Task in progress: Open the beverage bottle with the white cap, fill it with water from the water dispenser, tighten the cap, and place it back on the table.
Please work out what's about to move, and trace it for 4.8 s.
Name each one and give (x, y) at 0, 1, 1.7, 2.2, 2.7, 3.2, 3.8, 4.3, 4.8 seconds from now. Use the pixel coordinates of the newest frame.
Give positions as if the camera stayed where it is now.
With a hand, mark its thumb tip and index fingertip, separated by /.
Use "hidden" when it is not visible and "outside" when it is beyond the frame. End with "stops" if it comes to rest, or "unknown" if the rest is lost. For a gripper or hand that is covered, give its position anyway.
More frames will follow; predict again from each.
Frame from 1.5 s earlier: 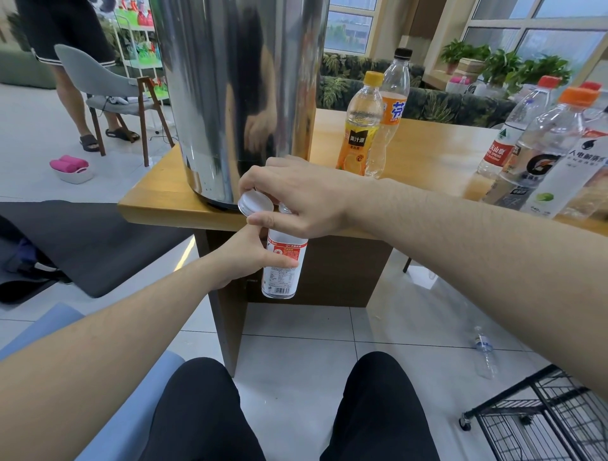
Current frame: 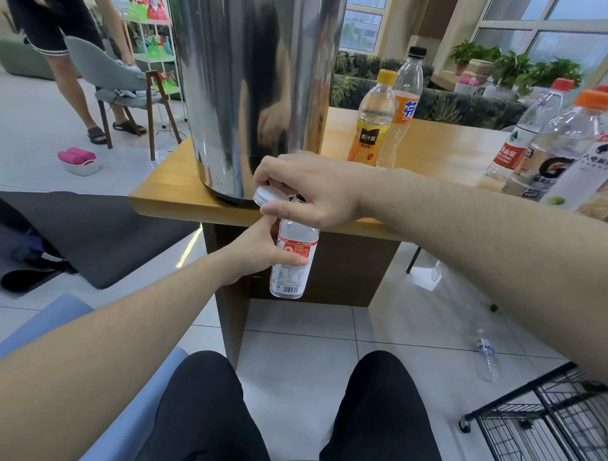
clear bottle with red and white label: (295, 257) (294, 256) (295, 253) (293, 255) (298, 259) (312, 261) (335, 272) (344, 267) (357, 270)
white bottle cap: (270, 198) (265, 181) (264, 159) (294, 110) (352, 177) (330, 213) (352, 214) (370, 215) (383, 220)
left hand: (310, 257)/(296, 212) (310, 259)/(296, 219) (309, 260)/(295, 219) (307, 260)/(290, 219) (311, 267)/(298, 224) (325, 272)/(314, 229) (347, 284)/(341, 235) (356, 278)/(349, 230) (367, 284)/(365, 236)
right hand: (262, 205)/(259, 188) (261, 184)/(263, 177) (261, 159)/(264, 162) (291, 96)/(283, 114) (346, 171)/(347, 177) (327, 213)/(319, 202) (334, 225)/(358, 225) (368, 222)/(356, 202) (360, 221)/(387, 223)

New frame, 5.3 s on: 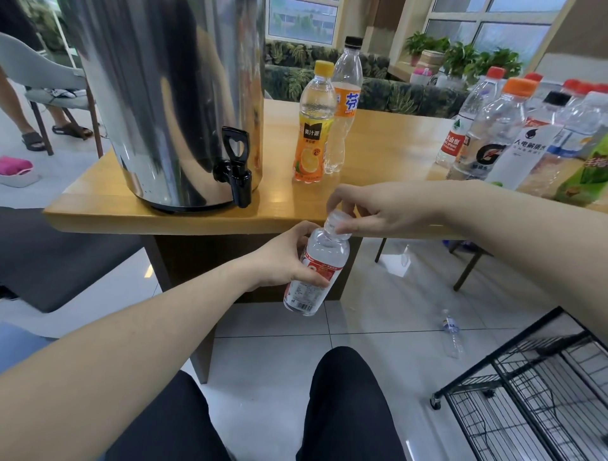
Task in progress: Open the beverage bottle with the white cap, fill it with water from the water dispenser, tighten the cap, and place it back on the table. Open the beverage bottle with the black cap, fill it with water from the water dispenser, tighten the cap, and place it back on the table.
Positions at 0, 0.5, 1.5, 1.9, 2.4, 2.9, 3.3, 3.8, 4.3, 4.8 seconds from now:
clear bottle with red and white label: (318, 269) (326, 267) (348, 253) (365, 244) (367, 192) (346, 152) (334, 147) (333, 146) (327, 141) (325, 141)
white bottle cap: (339, 222) (350, 222) (374, 203) (379, 166) (384, 126) (363, 96) (346, 94) (343, 94) (336, 91) (334, 91)
clear Fanta bottle with orange label: (345, 105) (345, 105) (345, 105) (345, 105) (345, 105) (345, 105) (345, 105) (349, 87) (346, 101) (368, 114)
black bottle cap: (353, 42) (353, 42) (353, 42) (353, 42) (353, 42) (353, 42) (353, 42) (352, 42) (349, 41) (385, 49)
left hand: (328, 283)/(324, 235) (337, 279)/(333, 235) (358, 266)/(355, 216) (376, 255)/(369, 210) (387, 194)/(361, 160) (367, 161)/(339, 125) (352, 154)/(315, 118) (344, 157)/(309, 125) (337, 153)/(304, 126) (324, 168)/(300, 135)
right hand: (333, 227)/(329, 213) (342, 231)/(336, 215) (347, 209)/(369, 196) (368, 170)/(390, 187) (396, 129)/(384, 158) (370, 177)/(374, 173) (348, 170)/(358, 155) (328, 157)/(346, 136) (318, 152)/(333, 134) (341, 165)/(357, 146)

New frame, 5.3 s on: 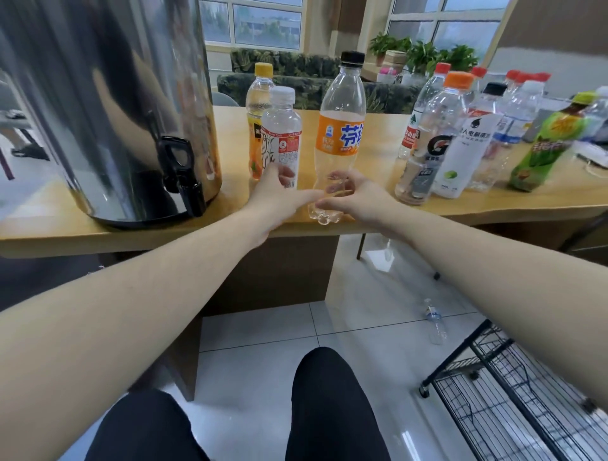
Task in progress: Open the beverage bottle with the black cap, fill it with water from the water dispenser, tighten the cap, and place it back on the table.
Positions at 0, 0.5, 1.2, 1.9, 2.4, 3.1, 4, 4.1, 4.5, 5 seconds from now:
clear Fanta bottle with orange label: (338, 141) (269, 344) (206, 302) (161, 290) (131, 294) (92, 297) (97, 302) (97, 302) (91, 306) (93, 307)
black bottle cap: (352, 59) (338, 158) (289, 198) (242, 236) (209, 242) (204, 237) (214, 215) hidden hidden hidden
left hand: (320, 188)/(292, 168) (329, 255)/(311, 216) (268, 292)/(260, 240) (223, 303)/(226, 252) (196, 311)/(209, 254) (206, 290)/(203, 244) (200, 295)/(198, 251) (202, 292)/(196, 250) (207, 285)/(198, 248) (209, 284)/(201, 248)
right hand: (315, 202)/(327, 174) (324, 273)/(308, 255) (302, 204)/(319, 237) (256, 238)/(260, 228) (239, 244)/(229, 230) (234, 240)/(221, 226) (236, 218)/(221, 200) (234, 199)/(225, 187) (197, 122)/(204, 149) (160, 103)/(153, 138)

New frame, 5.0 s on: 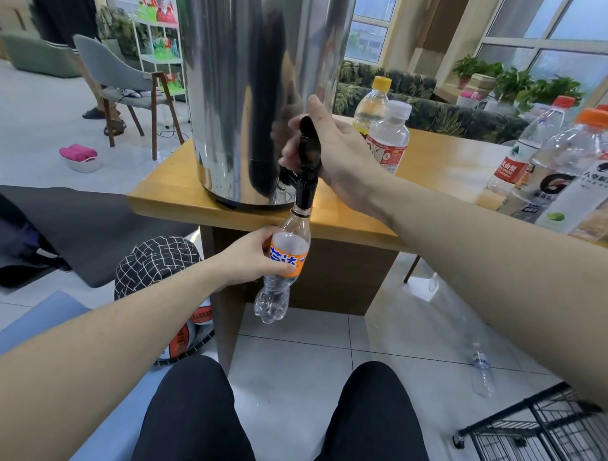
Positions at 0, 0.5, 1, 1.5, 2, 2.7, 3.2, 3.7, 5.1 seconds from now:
right hand: (310, 104)/(291, 133) (282, 128)/(272, 147) (267, 180)/(266, 184) (269, 172)/(264, 171) (268, 180)/(266, 179) (264, 182)/(267, 183) stops

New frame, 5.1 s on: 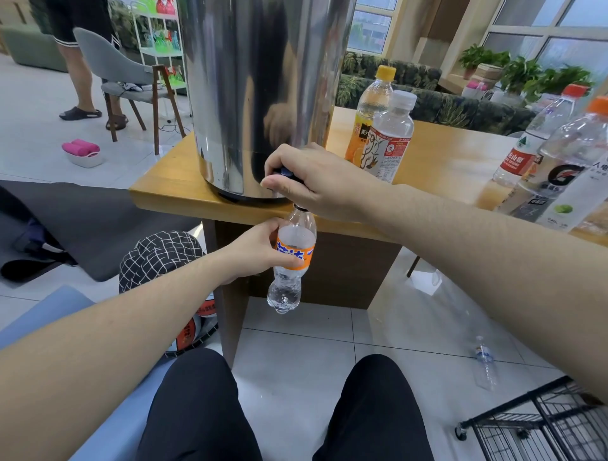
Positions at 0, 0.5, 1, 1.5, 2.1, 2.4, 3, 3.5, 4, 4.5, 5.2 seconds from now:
right hand: (265, 178)/(267, 177) (267, 176)/(268, 176) (266, 178)/(268, 177) (265, 178)/(269, 178) (267, 178)/(269, 179) (265, 179)/(267, 179) (265, 178)/(267, 179) (265, 177)/(267, 179) (264, 177)/(267, 179) (264, 174)/(267, 174) (301, 93)/(286, 124)

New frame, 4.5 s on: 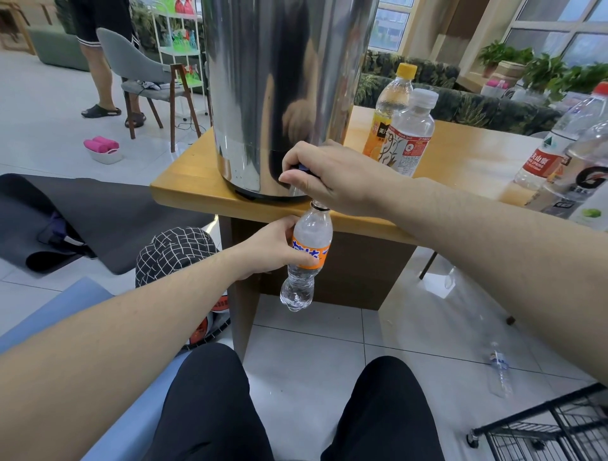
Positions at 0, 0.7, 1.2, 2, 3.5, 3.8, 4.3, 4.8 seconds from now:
clear Fanta bottle with orange label: (307, 257) (307, 256) (308, 264) (338, 282) (411, 271) (419, 271) (430, 271) (439, 269)
black bottle cap: hidden hidden (360, 181) (373, 227) (463, 218) (472, 217) (487, 221) hidden
left hand: (320, 261)/(313, 228) (319, 260)/(314, 229) (319, 272)/(316, 239) (350, 290)/(350, 252) (424, 283)/(425, 245) (431, 283)/(433, 245) (443, 283)/(446, 245) (454, 283)/(459, 244)
right hand: (284, 172)/(286, 172) (322, 91)/(306, 122) (359, 153)/(349, 183) (357, 232)/(363, 223) (439, 217)/(449, 211) (459, 220)/(495, 221) (481, 226)/(498, 215) (479, 215)/(518, 233)

